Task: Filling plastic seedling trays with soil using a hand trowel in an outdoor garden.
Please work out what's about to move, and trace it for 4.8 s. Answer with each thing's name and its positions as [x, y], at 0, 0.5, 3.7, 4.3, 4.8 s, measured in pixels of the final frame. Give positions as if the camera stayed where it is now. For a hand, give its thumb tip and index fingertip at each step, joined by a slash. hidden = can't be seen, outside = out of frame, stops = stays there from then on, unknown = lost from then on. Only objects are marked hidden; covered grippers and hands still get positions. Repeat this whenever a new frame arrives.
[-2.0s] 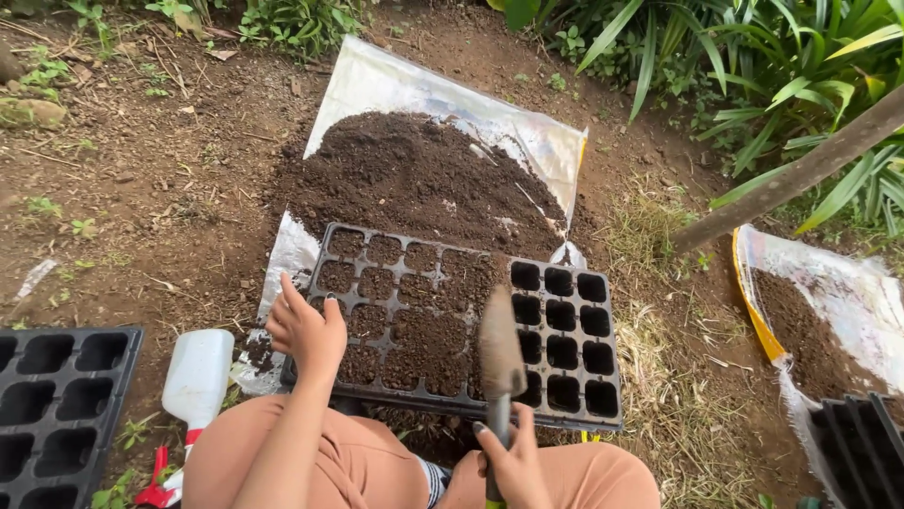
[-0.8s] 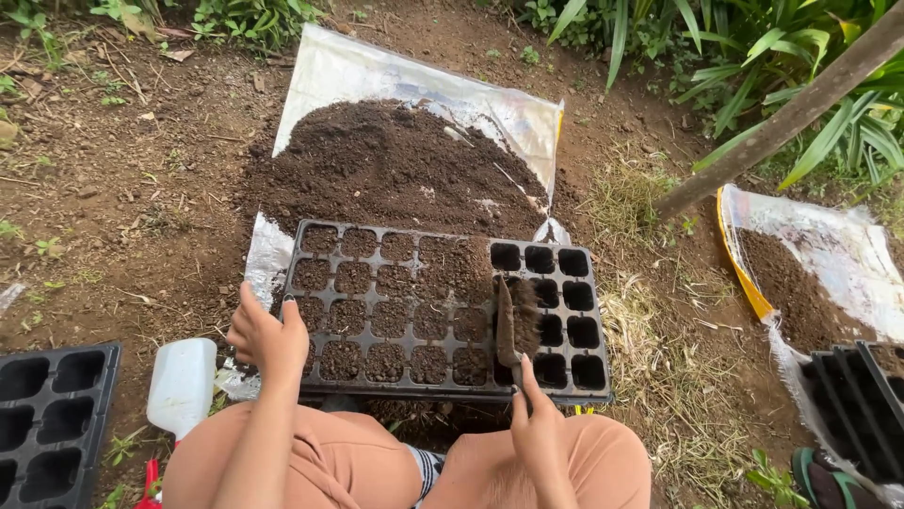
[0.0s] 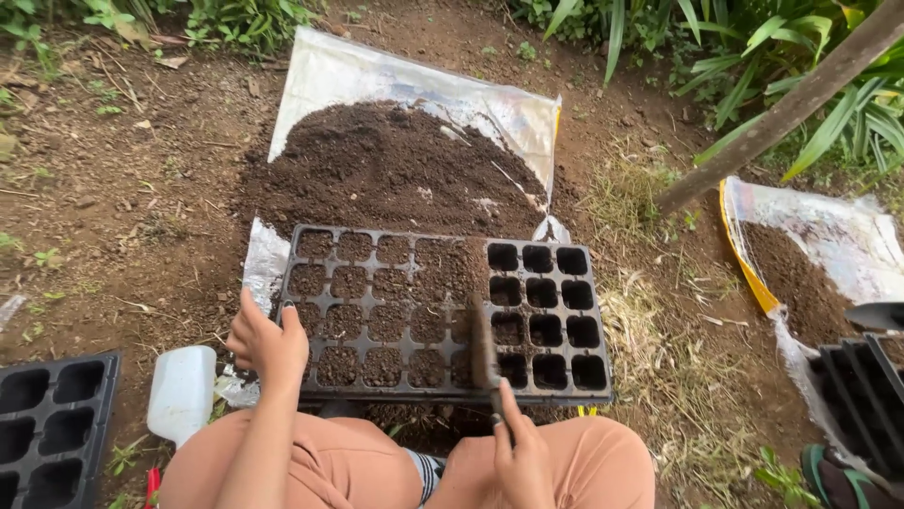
hand trowel with green and grey handle: [487, 368] [397, 307] [421, 154] [535, 271] [540, 302]
left hand: [287, 312]/[247, 289] [286, 316]/[244, 294] [323, 303]/[284, 277] [309, 283]/[272, 256] [313, 289]/[275, 262]
right hand: [500, 429]/[502, 382] [418, 346]/[415, 319] [428, 168]/[426, 160] [550, 311]/[551, 286] [553, 343]/[557, 315]

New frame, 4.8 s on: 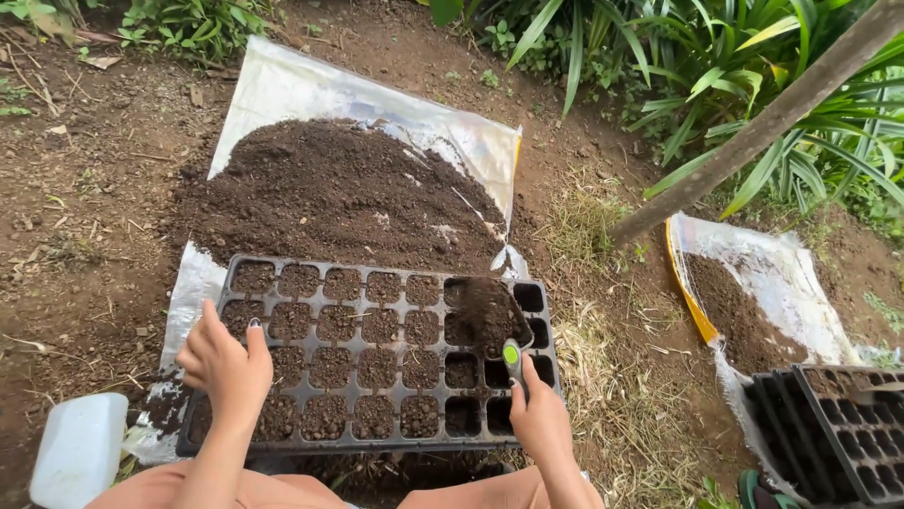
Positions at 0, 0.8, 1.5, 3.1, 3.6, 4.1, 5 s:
hand trowel with green and grey handle: [507, 344] [505, 403] [500, 408] [417, 153] [380, 162] [399, 186] [495, 340]
right hand: [520, 389]/[525, 357] [505, 474]/[523, 431] [494, 496]/[508, 442] [420, 174]/[429, 162] [393, 180]/[392, 175] [430, 196]/[421, 195] [514, 392]/[515, 357]

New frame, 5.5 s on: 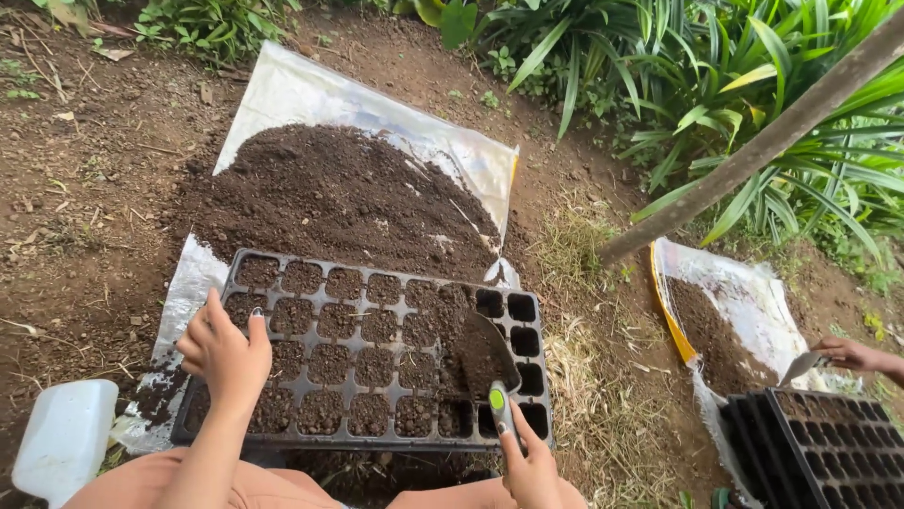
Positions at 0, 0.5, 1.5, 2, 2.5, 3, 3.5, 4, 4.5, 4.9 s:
hand trowel with green and grey handle: [493, 379] [490, 400] [508, 390] [480, 319] [503, 341] [424, 352] [453, 357] [481, 380] [495, 402] [506, 418]
right hand: [507, 437]/[511, 403] [482, 474]/[498, 436] [495, 460]/[516, 421] [482, 372]/[489, 336] [499, 397]/[514, 360] [434, 421]/[443, 374] [456, 425]/[461, 374] [474, 456]/[491, 407] [490, 481]/[506, 432] [491, 492]/[510, 448]

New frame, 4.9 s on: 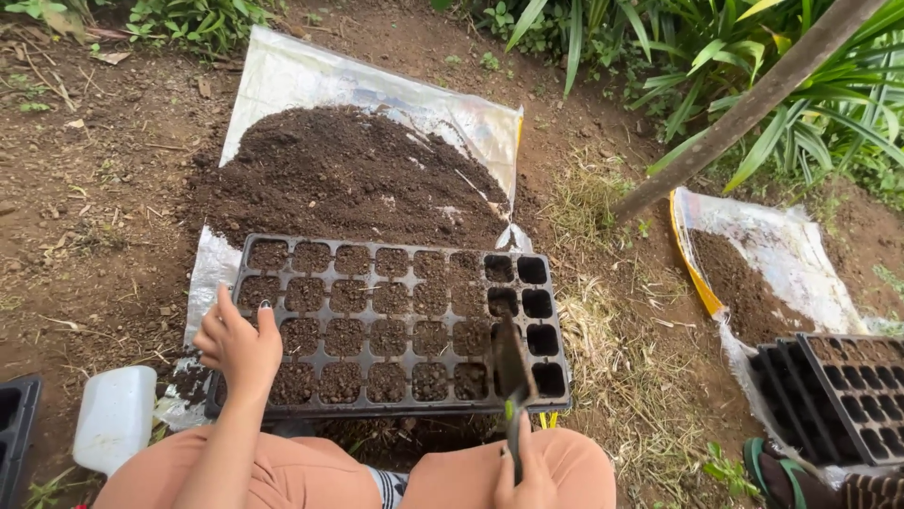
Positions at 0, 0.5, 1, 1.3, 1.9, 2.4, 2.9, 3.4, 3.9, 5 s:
hand trowel with green and grey handle: [513, 385] [480, 295] [407, 199] [295, 176] [260, 190] [369, 187] [279, 231] [392, 207] [272, 209] [329, 181]
left hand: [266, 310]/[224, 285] [264, 316]/[223, 294] [283, 305]/[240, 283] [290, 304]/[248, 280] [287, 301]/[240, 286] [283, 299]/[238, 279] [283, 297]/[238, 278] [281, 302]/[233, 281] [281, 306]/[236, 283] [282, 312]/[238, 290]
right hand: [501, 456]/[518, 413] [476, 360]/[481, 316] [418, 251]/[423, 233] [316, 198]/[326, 213] [278, 207]/[287, 204] [370, 200]/[383, 209] [309, 234]/[310, 230] [404, 219]/[411, 219] [298, 219]/[299, 213] [338, 196]/[350, 194]

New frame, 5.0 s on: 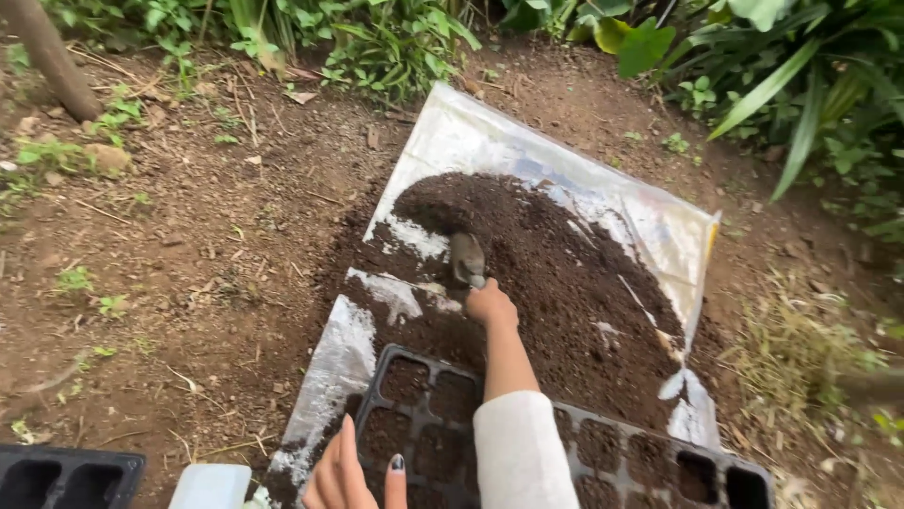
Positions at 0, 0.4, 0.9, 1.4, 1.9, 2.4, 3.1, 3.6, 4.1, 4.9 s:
hand trowel with green and grey handle: [470, 270] [589, 311] [596, 371] [553, 324] [570, 300] outside outside outside outside outside
left hand: [395, 464]/[353, 424] [400, 476]/[358, 429] [398, 470]/[356, 425] [401, 465]/[358, 422] [404, 453]/[367, 413] [383, 455]/[341, 411] [383, 444]/[342, 401] [382, 447]/[345, 405] [381, 443]/[343, 402] [379, 459]/[339, 415]
right hand: [477, 291]/[489, 287] [593, 330]/[590, 339] [614, 376]/[607, 397] [565, 317]/[556, 341] [593, 302]/[576, 319] outside outside outside outside outside

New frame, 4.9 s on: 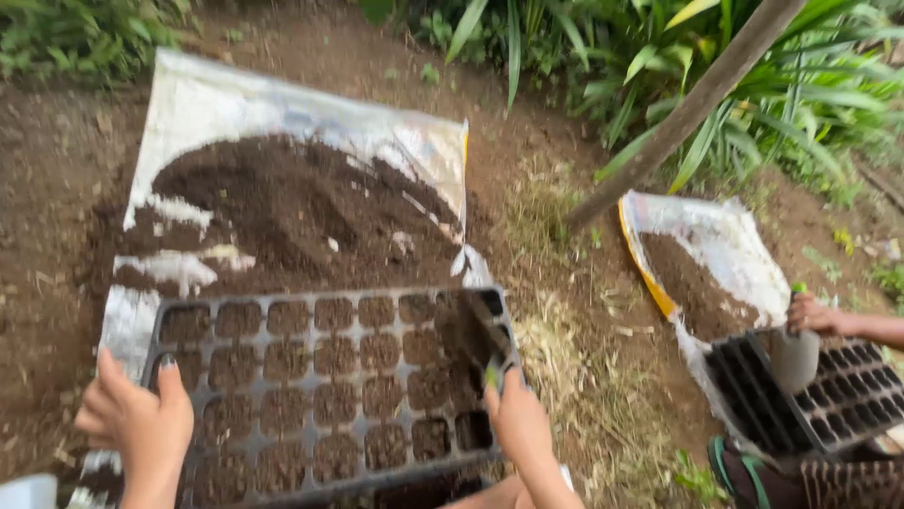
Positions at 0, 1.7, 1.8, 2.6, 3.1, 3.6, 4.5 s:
hand trowel with green and grey handle: [494, 351] [335, 234] [339, 233] [491, 320] [511, 349] [516, 401] [515, 430]
right hand: [490, 393]/[508, 394] [338, 230]/[333, 246] [345, 231]/[338, 239] [508, 334]/[500, 340] [526, 371]/[518, 376] [526, 428]/[534, 413] [506, 464]/[514, 453]

